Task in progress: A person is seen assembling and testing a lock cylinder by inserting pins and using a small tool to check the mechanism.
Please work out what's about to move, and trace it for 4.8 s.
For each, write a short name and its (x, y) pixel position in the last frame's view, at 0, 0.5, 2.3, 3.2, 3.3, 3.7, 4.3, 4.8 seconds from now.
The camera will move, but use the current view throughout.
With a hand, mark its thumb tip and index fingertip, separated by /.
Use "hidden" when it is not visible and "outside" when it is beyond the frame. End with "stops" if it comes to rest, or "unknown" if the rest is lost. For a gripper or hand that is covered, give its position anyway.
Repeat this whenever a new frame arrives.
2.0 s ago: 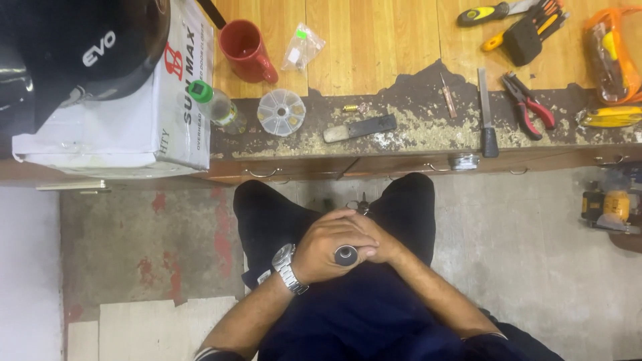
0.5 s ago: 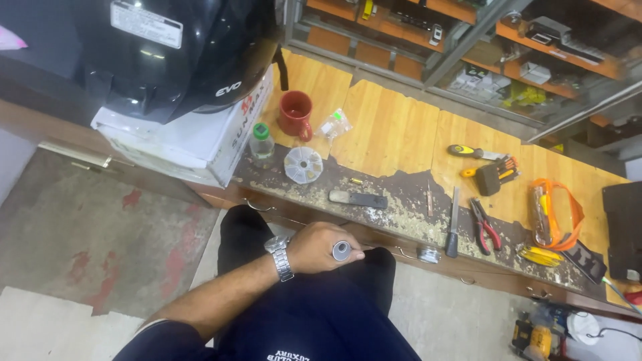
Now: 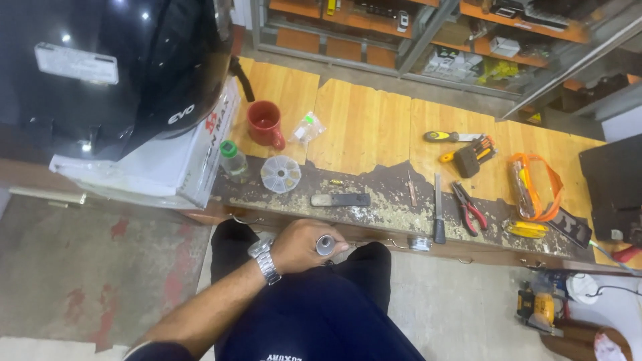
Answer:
silver lock cylinder housing: (325, 245) (297, 244) (208, 330) (234, 293) (235, 292) stops
left hand: (346, 247)/(345, 245) (320, 247)/(308, 249) (227, 302)/(216, 330) (245, 276)/(236, 296) (246, 275)/(236, 295) (239, 270)/(231, 289) (240, 272)/(233, 291) (241, 274)/(234, 294)

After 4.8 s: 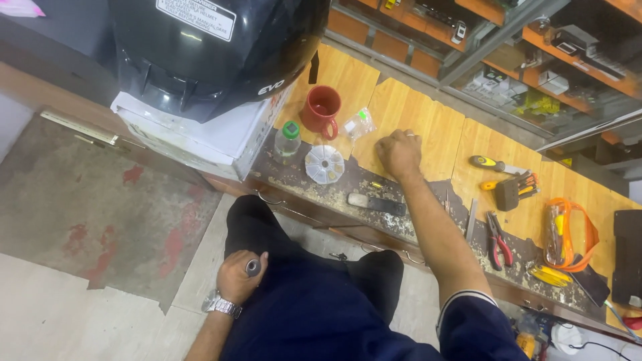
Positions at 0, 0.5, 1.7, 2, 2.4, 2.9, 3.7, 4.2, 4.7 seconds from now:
silver lock cylinder housing: (253, 267) (259, 267) (263, 269) (256, 269) (255, 266) (254, 266) (259, 268) (273, 264) (268, 269)
left hand: (266, 253)/(255, 271) (272, 254)/(259, 271) (278, 260)/(262, 274) (271, 257)/(256, 274) (269, 256)/(255, 272) (269, 256)/(255, 272) (274, 257)/(259, 272) (288, 256)/(271, 270) (283, 258)/(266, 273)
right hand: (377, 143)/(383, 155) (394, 164)/(395, 164) (377, 154)/(377, 163) (374, 150)/(379, 162) (382, 140)/(383, 149) (387, 139)/(386, 144) (420, 160)/(417, 156) (401, 182)/(396, 175) (385, 174)/(380, 170)

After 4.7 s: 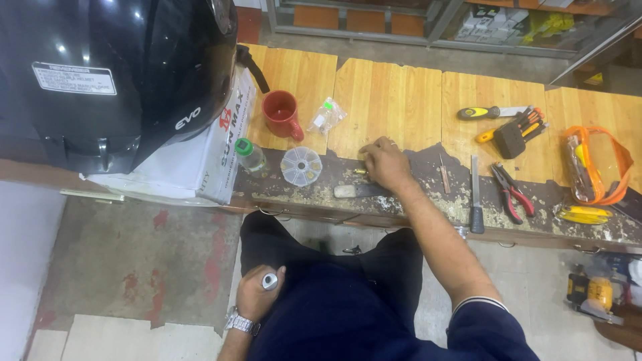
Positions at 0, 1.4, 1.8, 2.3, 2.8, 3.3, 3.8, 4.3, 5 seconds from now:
silver lock cylinder housing: (270, 282) (315, 203) (314, 203) (311, 205) (313, 210) (312, 210) (311, 214) (314, 217) (318, 219)
left hand: (283, 268)/(270, 286) (337, 198)/(335, 185) (335, 196)/(335, 190) (333, 197)/(333, 191) (337, 200)/(337, 194) (336, 201)/(336, 195) (335, 202)/(335, 197) (331, 203)/(332, 201) (333, 204)/(332, 202)
right hand: (364, 159)/(360, 155) (350, 184)/(352, 182) (341, 191)/(344, 190) (338, 197)/(338, 193) (343, 198)/(344, 195) (340, 200)/(342, 196) (341, 201)/(343, 193) (336, 202)/(335, 196) (338, 199)/(336, 195)

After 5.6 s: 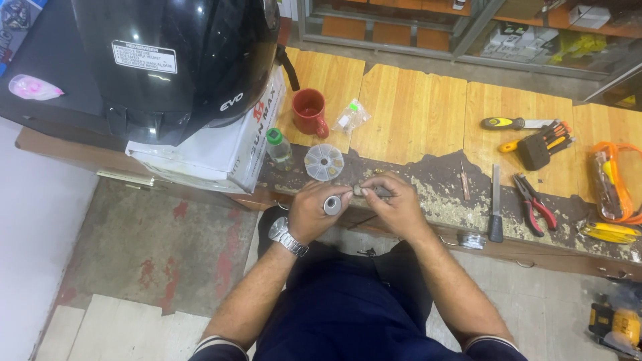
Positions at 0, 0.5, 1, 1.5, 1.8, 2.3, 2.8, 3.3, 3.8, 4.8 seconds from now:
silver lock cylinder housing: (332, 205) (332, 200) (377, 133) (375, 130) (367, 133) (316, 226) (281, 237) (308, 211) (306, 195) (303, 194)
left hand: (352, 194)/(353, 190) (354, 191)/(353, 186) (383, 141)/(381, 140) (377, 137)/(376, 135) (373, 141)/(373, 132) (332, 221)/(333, 215) (298, 232)/(301, 226) (326, 209)/(322, 210) (323, 191)/(317, 201) (319, 193)/(315, 202)
right hand: (362, 193)/(360, 188) (374, 187)/(373, 181) (435, 205)/(434, 203) (452, 225)/(450, 223) (435, 220)/(433, 217) (395, 158)/(395, 155) (378, 138)/(379, 139) (425, 199)/(423, 195) (432, 201)/(429, 199) (428, 203)/(424, 204)

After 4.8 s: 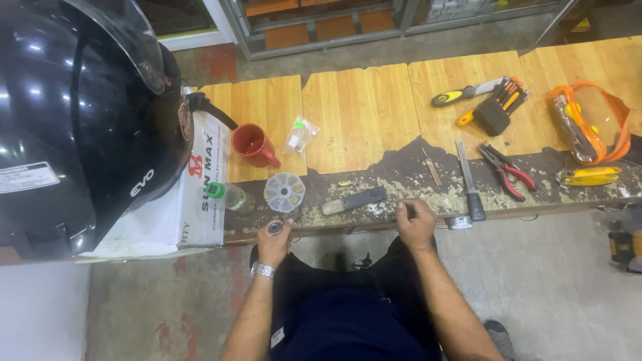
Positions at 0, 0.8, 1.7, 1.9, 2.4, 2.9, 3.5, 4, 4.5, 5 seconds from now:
right hand: (401, 200)/(398, 202) (398, 202)/(396, 203) (399, 200)/(397, 202) (399, 201)/(397, 203) (400, 201)/(397, 203) (392, 189)/(391, 190) (335, 139)/(336, 135) stops

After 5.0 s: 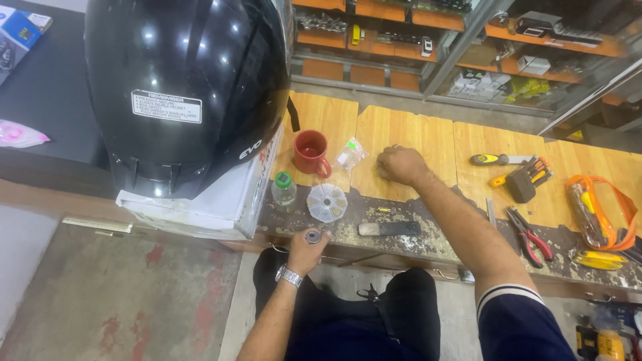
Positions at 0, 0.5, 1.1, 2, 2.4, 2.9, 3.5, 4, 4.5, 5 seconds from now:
silver lock cylinder housing: (312, 237) (312, 236) (333, 226) (347, 237) (348, 239) (322, 256) (291, 297) (289, 288) (347, 285) (362, 291)
left hand: (327, 234)/(323, 247) (327, 234)/(325, 243) (357, 224)/(353, 213) (371, 234)/(370, 226) (373, 237)/(370, 230) (345, 256)/(343, 250) (310, 291)/(312, 292) (309, 284)/(311, 283) (361, 290)/(363, 294) (375, 302)/(375, 304)
right hand: (382, 171)/(384, 166) (378, 170)/(381, 167) (367, 211)/(371, 208) (375, 233)/(379, 231) (373, 236)/(373, 232) (389, 218)/(390, 215) (381, 163)/(383, 168) (390, 171)/(390, 172) (370, 299)/(367, 286) (383, 306)/(384, 300)

